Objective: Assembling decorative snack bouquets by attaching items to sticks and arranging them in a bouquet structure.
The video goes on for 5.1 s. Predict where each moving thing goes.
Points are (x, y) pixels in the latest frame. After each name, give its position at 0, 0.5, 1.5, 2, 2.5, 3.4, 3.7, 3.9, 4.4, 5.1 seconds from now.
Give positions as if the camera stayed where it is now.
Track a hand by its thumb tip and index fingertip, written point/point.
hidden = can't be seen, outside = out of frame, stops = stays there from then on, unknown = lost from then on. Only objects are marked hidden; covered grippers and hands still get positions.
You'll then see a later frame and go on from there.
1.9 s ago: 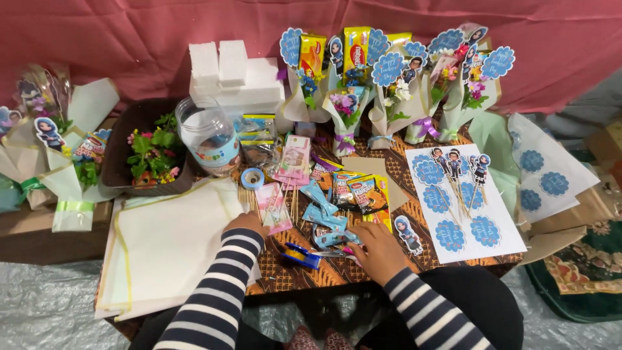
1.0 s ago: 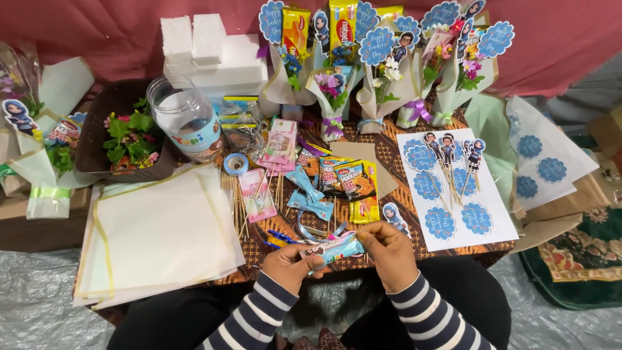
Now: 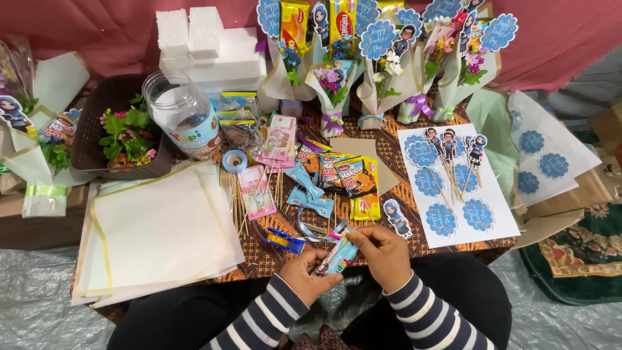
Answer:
light blue snack packet: (338, 257) (339, 266) (339, 256) (184, 200) (154, 210) (164, 222) (165, 222) (164, 223) (190, 213) (276, 228)
wooden skewer: hidden hidden hidden hidden hidden hidden hidden (242, 201) (270, 220) (322, 258)
left hand: (337, 281)/(330, 258) (336, 286)/(337, 265) (341, 280)/(341, 266) (188, 208)/(192, 194) (159, 217)/(159, 201) (163, 227)/(171, 212) (163, 226)/(171, 212) (163, 228)/(170, 213) (199, 228)/(197, 207) (279, 233)/(280, 217)
right hand: (352, 237)/(353, 237) (340, 262)/(326, 252) (343, 245)/(353, 228) (282, 273)/(273, 262) (203, 284)/(210, 259) (242, 216)/(253, 221) (245, 219)/(257, 222) (246, 218)/(257, 227) (278, 233)/(277, 231) (327, 263)/(319, 272)

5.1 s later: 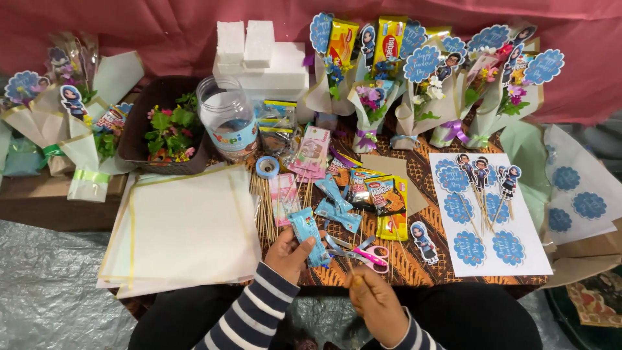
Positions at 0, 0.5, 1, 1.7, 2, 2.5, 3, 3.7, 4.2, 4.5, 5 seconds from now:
light blue snack packet: (309, 236) (321, 239) (317, 257) (330, 280) (332, 285) (338, 267) (331, 256) (334, 252) (330, 256) (324, 257) (325, 255)
wooden skewer: (351, 272) (335, 266) (381, 264) (360, 282) (361, 281) (361, 275) (355, 271) (342, 277) (364, 277) (357, 274) (357, 275)
left hand: (312, 241)/(314, 227) (323, 251)/(323, 228) (319, 260)/(320, 255) (321, 265)/(325, 254) (326, 270)/(328, 263) (341, 278)/(343, 258) (335, 262)/(325, 262) (341, 274)/(336, 243) (336, 267)/(330, 260) (325, 258)/(327, 251) (335, 266)/(331, 251)
right hand: (355, 278)/(347, 287) (341, 281)/(332, 290) (382, 271)/(370, 266) (344, 298)/(347, 304) (360, 288)/(337, 287) (344, 289)/(339, 280) (339, 285)/(340, 286) (340, 291)/(346, 272) (342, 279)/(341, 276) (337, 283)/(336, 274) (337, 281)/(335, 272)

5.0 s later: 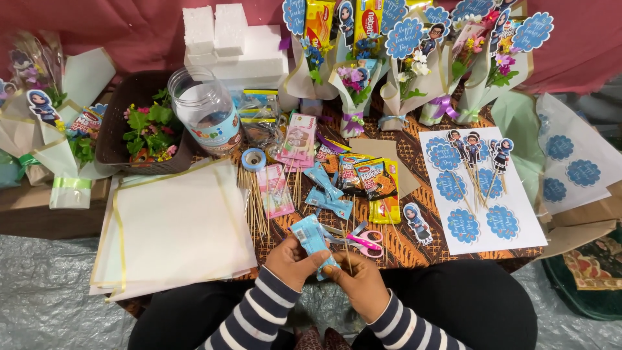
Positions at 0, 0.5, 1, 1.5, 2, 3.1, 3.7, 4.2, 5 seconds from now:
light blue snack packet: (314, 246) (318, 248) (319, 241) (316, 242) (339, 265) (305, 230) (333, 251) (345, 260) (355, 322)
wooden skewer: (349, 262) (346, 263) (348, 263) (350, 246) (350, 238) (326, 267) (331, 297) (343, 240) (324, 250)
left hand: (324, 256)/(319, 241) (321, 247)/(326, 254) (326, 253)/(329, 251) (325, 253)/(320, 220) (341, 281)/(344, 265) (316, 249)/(311, 232) (335, 272)/(327, 231) (335, 272)/(333, 245) outside/(349, 344)
right hand: (329, 270)/(326, 262) (323, 275)/(324, 262) (331, 264)/(325, 260) (344, 257)/(341, 257) (352, 244)/(353, 226) (332, 275)/(321, 278) (347, 258)/(344, 235) (374, 243)/(365, 229) (344, 281)/(347, 265)

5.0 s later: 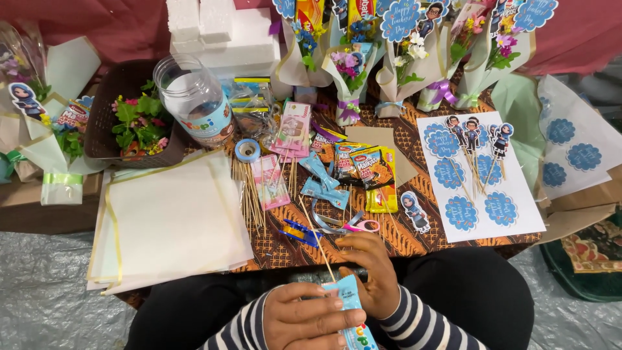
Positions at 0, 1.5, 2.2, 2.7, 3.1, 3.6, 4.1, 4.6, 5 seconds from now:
light blue snack packet: (350, 313) (325, 237) (308, 233) (307, 234) (310, 234) (314, 236) (316, 240) (315, 239) (306, 228)
wooden skewer: (318, 241) (329, 282) (324, 267) (324, 263) (324, 261) (329, 274) (332, 274) (332, 267) (326, 257)
left hand: (344, 341)/(344, 336) (330, 263)/(326, 243) (316, 248)/(305, 228) (306, 242)/(310, 230) (314, 247)/(313, 234) (319, 250)/(319, 231) (322, 252)/(323, 235) (319, 248)/(320, 241) (306, 235)/(303, 223)
right hand: (339, 271)/(342, 255) (332, 266)/(325, 258) (322, 273)/(318, 278) (325, 273)/(319, 275) (324, 273)/(322, 280) (327, 265)/(327, 243) (329, 264)/(326, 254) (327, 262)/(327, 257) (329, 268)/(328, 256)

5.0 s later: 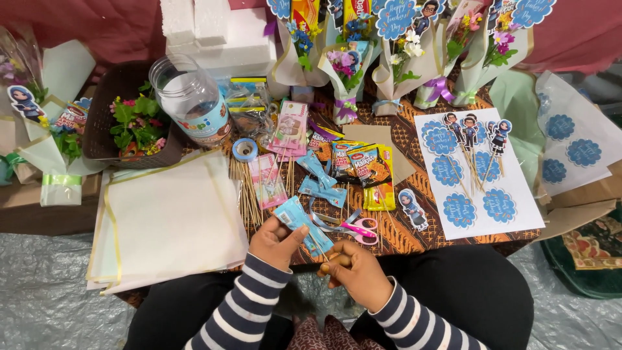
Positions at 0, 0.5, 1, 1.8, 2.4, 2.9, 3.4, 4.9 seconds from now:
light blue snack packet: (303, 226) (307, 230) (305, 229) (317, 238) (317, 239) (334, 259) (254, 210) (311, 218)
wooden skewer: (324, 255) (321, 257) (320, 256) (328, 273) (335, 277) (342, 296) (280, 251) (323, 271)
left hand: (304, 233)/(300, 221) (309, 240)/(303, 232) (304, 237)/(301, 227) (321, 247)/(318, 236) (320, 251)/(317, 230) (334, 264)/(336, 246) (253, 214)/(246, 199) (314, 212)/(307, 207)
right hand: (327, 265)/(325, 254) (321, 264)/(326, 270) (322, 264)/(325, 271) (329, 255)/(327, 237) (328, 256)/(327, 238) (338, 240)/(336, 236) (366, 222)/(358, 216) (336, 248)/(338, 251)

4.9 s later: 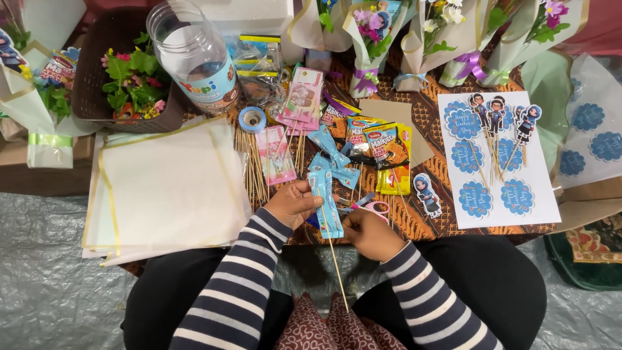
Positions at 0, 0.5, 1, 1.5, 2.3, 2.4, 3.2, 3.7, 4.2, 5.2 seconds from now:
light blue snack packet: (326, 204) (325, 205) (327, 204) (347, 229) (352, 233) (353, 233) (339, 217) (339, 216) (338, 217) (342, 224)
wooden skewer: (336, 262) (337, 263) (338, 262) (343, 277) (350, 288) (351, 288) (347, 270) (346, 269) (344, 267) (350, 278)
left hand: (330, 198)/(321, 191) (330, 201)/(321, 194) (328, 201)/(327, 188) (350, 235)/(334, 201) (355, 243)/(345, 219) (356, 246)/(346, 221) (339, 235)/(329, 207) (341, 234)/(329, 206) (338, 235)/(328, 206) (343, 241)/(338, 214)
right hand: (343, 233)/(345, 236) (344, 230)/(350, 236) (333, 234)/(341, 227) (354, 233)/(376, 176) (357, 227)/(386, 172) (356, 227)/(386, 170) (358, 245)/(358, 246) (356, 245)/(356, 238) stops

